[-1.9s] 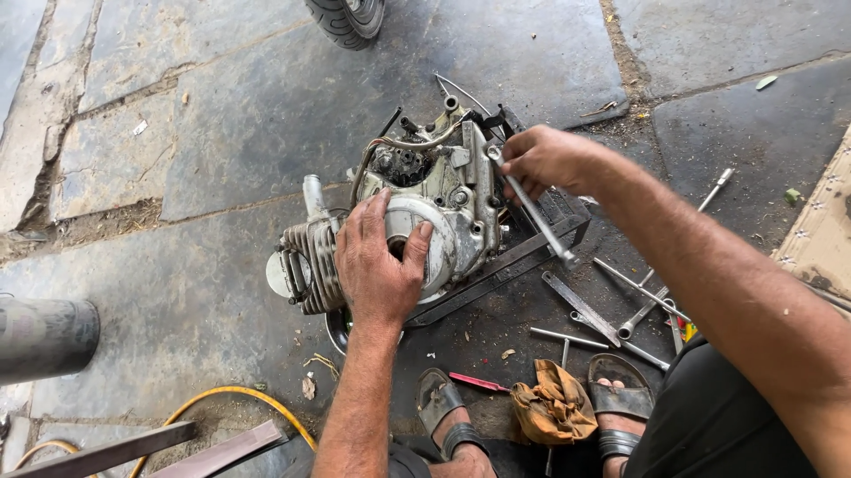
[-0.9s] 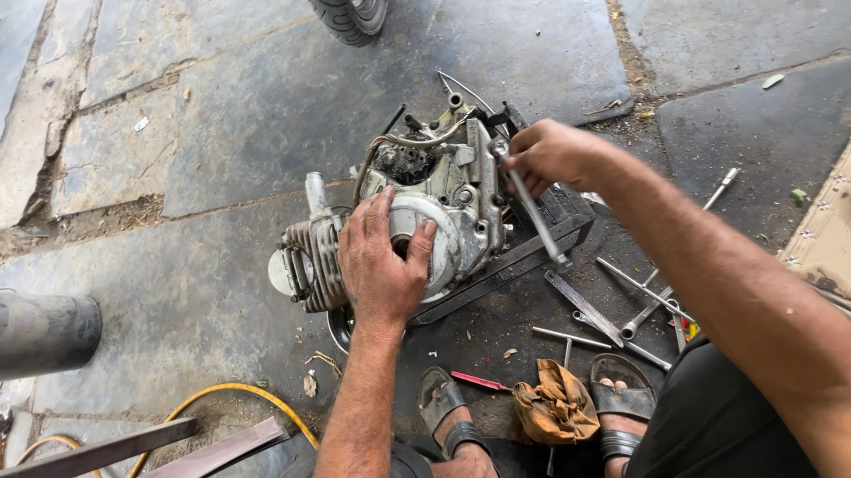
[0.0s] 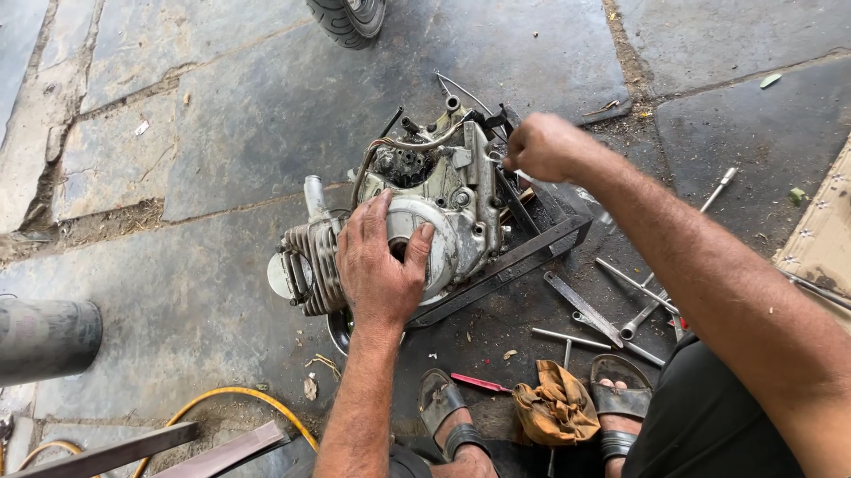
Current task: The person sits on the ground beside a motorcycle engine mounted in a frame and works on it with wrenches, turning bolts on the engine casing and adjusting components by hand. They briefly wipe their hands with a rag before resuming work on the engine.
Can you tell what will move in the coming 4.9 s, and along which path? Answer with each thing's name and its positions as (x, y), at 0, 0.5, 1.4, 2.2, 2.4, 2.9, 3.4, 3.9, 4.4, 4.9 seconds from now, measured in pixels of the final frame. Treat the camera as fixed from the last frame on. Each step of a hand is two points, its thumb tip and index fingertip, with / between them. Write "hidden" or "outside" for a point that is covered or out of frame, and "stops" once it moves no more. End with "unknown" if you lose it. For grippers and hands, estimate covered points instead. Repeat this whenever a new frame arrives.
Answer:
silver ring spanner: (545, 178) (581, 141) (553, 190) (526, 215) (546, 191) (570, 116) (560, 109) (545, 206) (573, 137) (548, 176)
right hand: (506, 165)/(511, 166) (520, 143)/(519, 145) (521, 153)/(512, 154) (498, 165)/(500, 178) (509, 155)/(507, 166) (505, 151)/(513, 149) (503, 151)/(508, 148) (520, 166)/(510, 173) (508, 152)/(510, 149) (503, 155)/(508, 168)

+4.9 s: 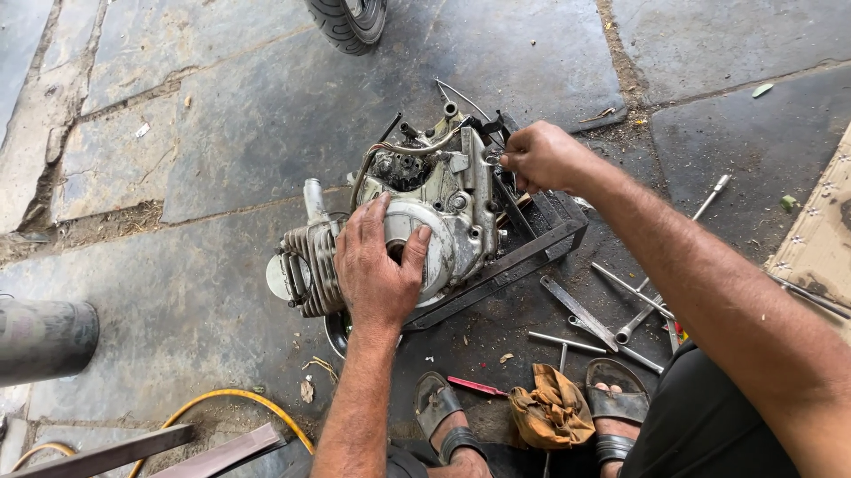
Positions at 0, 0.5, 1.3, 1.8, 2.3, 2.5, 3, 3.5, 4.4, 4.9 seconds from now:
silver ring spanner: (545, 181) (559, 172) (569, 169) (570, 156) (568, 164) (565, 161) (563, 164) (558, 173) (540, 220) (547, 220)
left hand: (425, 229)/(386, 200) (425, 230)/(384, 200) (424, 229)/(384, 199) (426, 229)/(385, 199) (426, 231)/(386, 199) (426, 230)/(386, 199) (448, 247)/(385, 200) (448, 244)/(383, 200) (386, 277)/(346, 248) (400, 297)/(347, 254)
right hand: (501, 159)/(507, 172) (495, 162)/(510, 171) (525, 153)/(527, 162) (504, 162)/(509, 161) (492, 164)/(508, 166) (515, 179)/(546, 176) (517, 169)/(550, 179) (512, 172)/(544, 184) (519, 218)/(539, 238) (518, 216)/(534, 231)

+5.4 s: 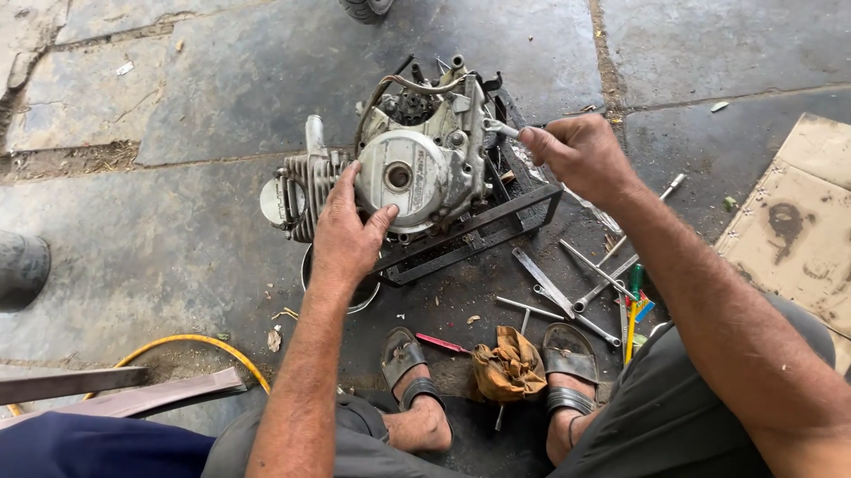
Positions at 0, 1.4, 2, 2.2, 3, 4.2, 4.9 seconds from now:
silver ring spanner: (543, 146) (646, 88) (638, 132) (626, 178) (543, 302) (549, 291) (549, 291)
left hand: (396, 211)/(353, 163) (458, 191)/(453, 174) (488, 197)/(454, 174) (477, 192)/(452, 163) (393, 189)/(343, 211) (421, 221)/(382, 166) (433, 237)/(390, 172)
right hand: (522, 135)/(535, 161) (643, 71)/(637, 114) (620, 129)/(631, 147) (606, 185)/(620, 190) (537, 316)/(536, 310) outside (629, 400)/(679, 389)

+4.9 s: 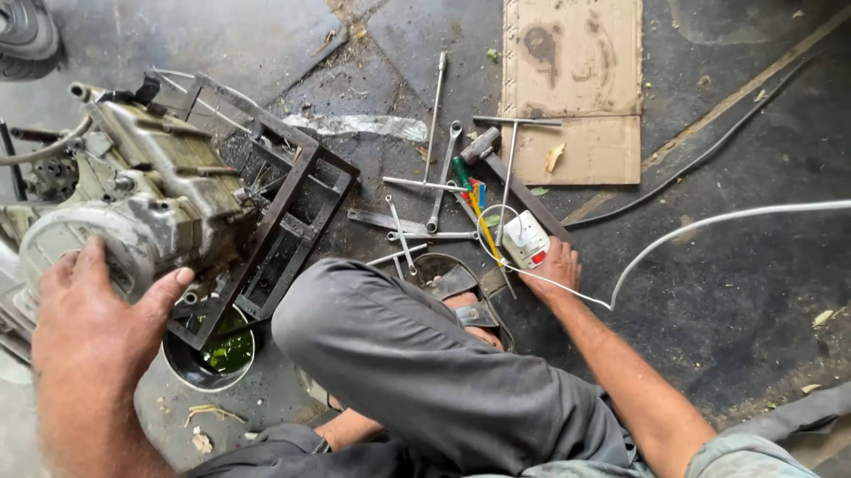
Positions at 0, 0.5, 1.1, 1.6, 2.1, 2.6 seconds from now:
white electrical socket box: (527, 240) (572, 275) (576, 280) hidden hidden hidden
left hand: (187, 278)/(84, 245) (187, 277)/(81, 250) (190, 287)/(86, 245) (199, 292)/(101, 238) (204, 294)/(103, 234) (201, 295)/(88, 237)
right hand: (520, 274)/(550, 238) (581, 316)/(618, 276) (456, 272)/(457, 264) (509, 184)/(525, 162) (535, 191)/(538, 182) (517, 190)/(523, 170)

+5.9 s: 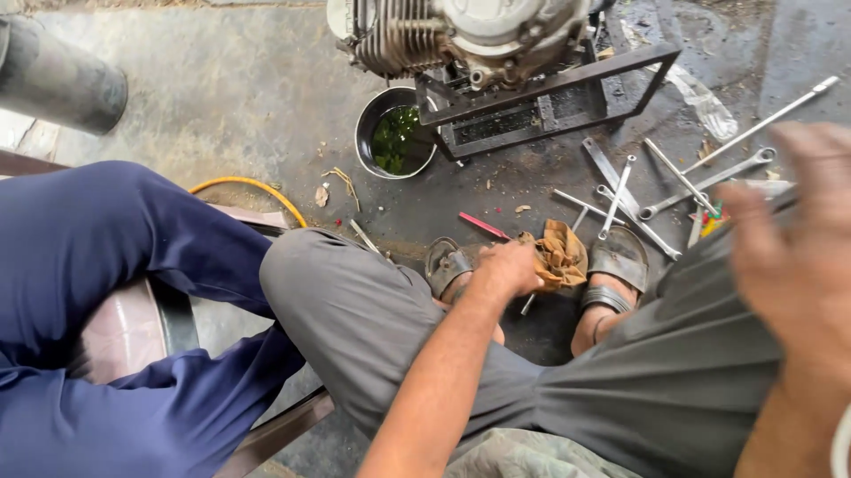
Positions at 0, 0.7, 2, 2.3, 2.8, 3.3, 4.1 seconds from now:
orange-brown rag: (556, 256) (539, 232) (534, 239) (528, 243) (523, 240) (526, 193) (563, 173)
left hand: (541, 284)/(526, 255) (595, 299)/(587, 283) (611, 297)/(593, 295) (561, 306)/(561, 281) (504, 215)/(504, 217) (506, 186)/(522, 181) (580, 214)/(566, 184)
right hand: (679, 198)/(735, 150) (556, 202)/(552, 185) (577, 217)/(593, 202) (603, 211)/(615, 195) (611, 185)/(631, 171) (590, 178)/(599, 170) (567, 184)/(569, 181)

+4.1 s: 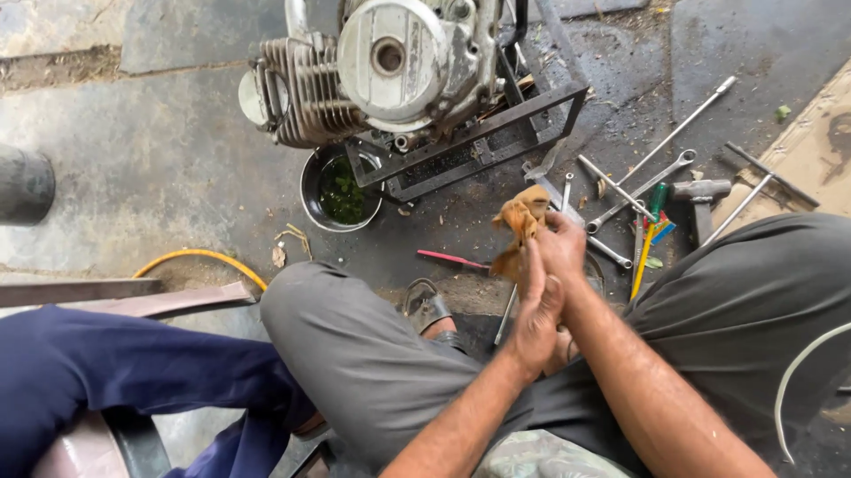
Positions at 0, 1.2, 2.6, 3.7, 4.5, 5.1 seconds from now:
orange-brown rag: (520, 228) (508, 249) (548, 147) (513, 104) (508, 110) (496, 165)
left hand: (545, 284)/(525, 238) (539, 279)/(511, 211) (538, 281)/(539, 213) (438, 162)/(404, 109) (451, 172)/(409, 104) (451, 173)/(402, 119)
right hand: (526, 229)/(528, 223) (502, 238)/(490, 234) (542, 155)/(544, 147) (535, 99)/(528, 77) (512, 106)/(506, 83) (517, 162)/(507, 153)

